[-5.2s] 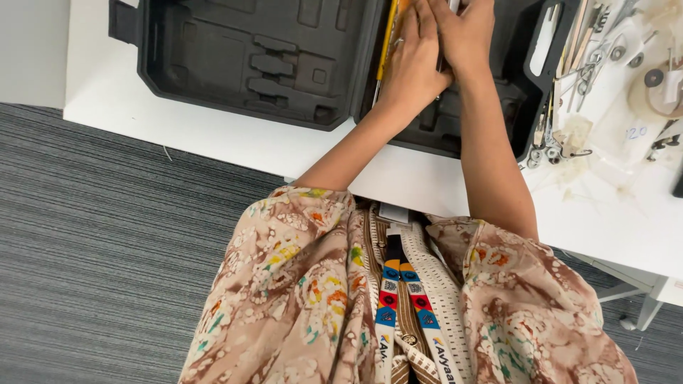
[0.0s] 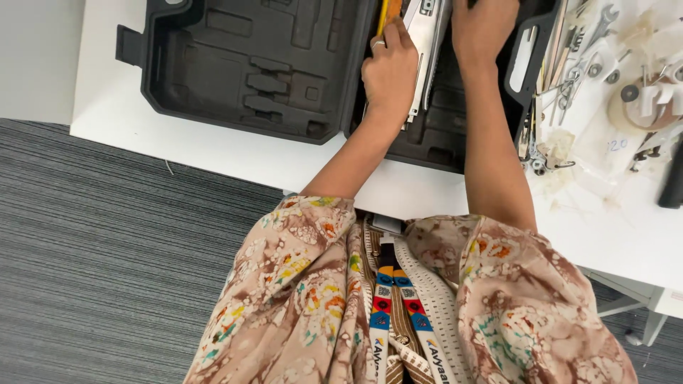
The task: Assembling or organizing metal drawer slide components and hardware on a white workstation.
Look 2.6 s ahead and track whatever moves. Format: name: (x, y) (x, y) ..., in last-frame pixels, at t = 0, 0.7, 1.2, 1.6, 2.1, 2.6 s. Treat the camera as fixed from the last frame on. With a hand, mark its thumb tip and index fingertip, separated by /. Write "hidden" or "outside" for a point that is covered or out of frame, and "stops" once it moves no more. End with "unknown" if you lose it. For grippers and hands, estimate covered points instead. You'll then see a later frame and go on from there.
left hand: (392, 45)/(390, 13) (410, 39)/(409, 39) (416, 36)/(408, 30) (421, 33)/(403, 16) (423, 37)/(412, 12) (420, 40)/(414, 9)

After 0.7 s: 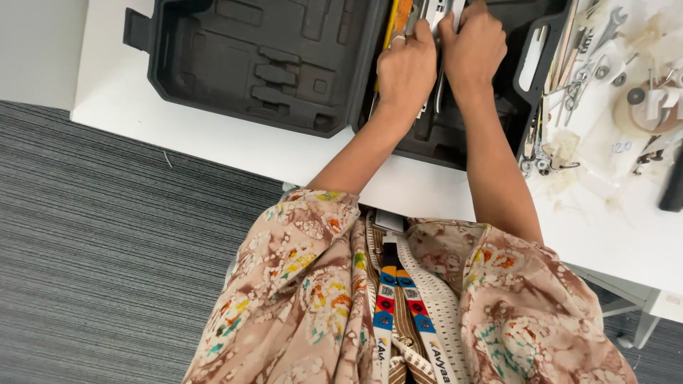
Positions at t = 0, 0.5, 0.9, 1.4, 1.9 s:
left hand: (419, 41)/(417, 40) (425, 38)/(417, 32) (430, 34)/(413, 17) (431, 39)/(422, 14) (428, 42)/(424, 10)
right hand: (449, 13)/(465, 23) (444, 18)/(463, 29) (446, 20)/(461, 39) (448, 27)/(462, 50) (454, 22)/(469, 43)

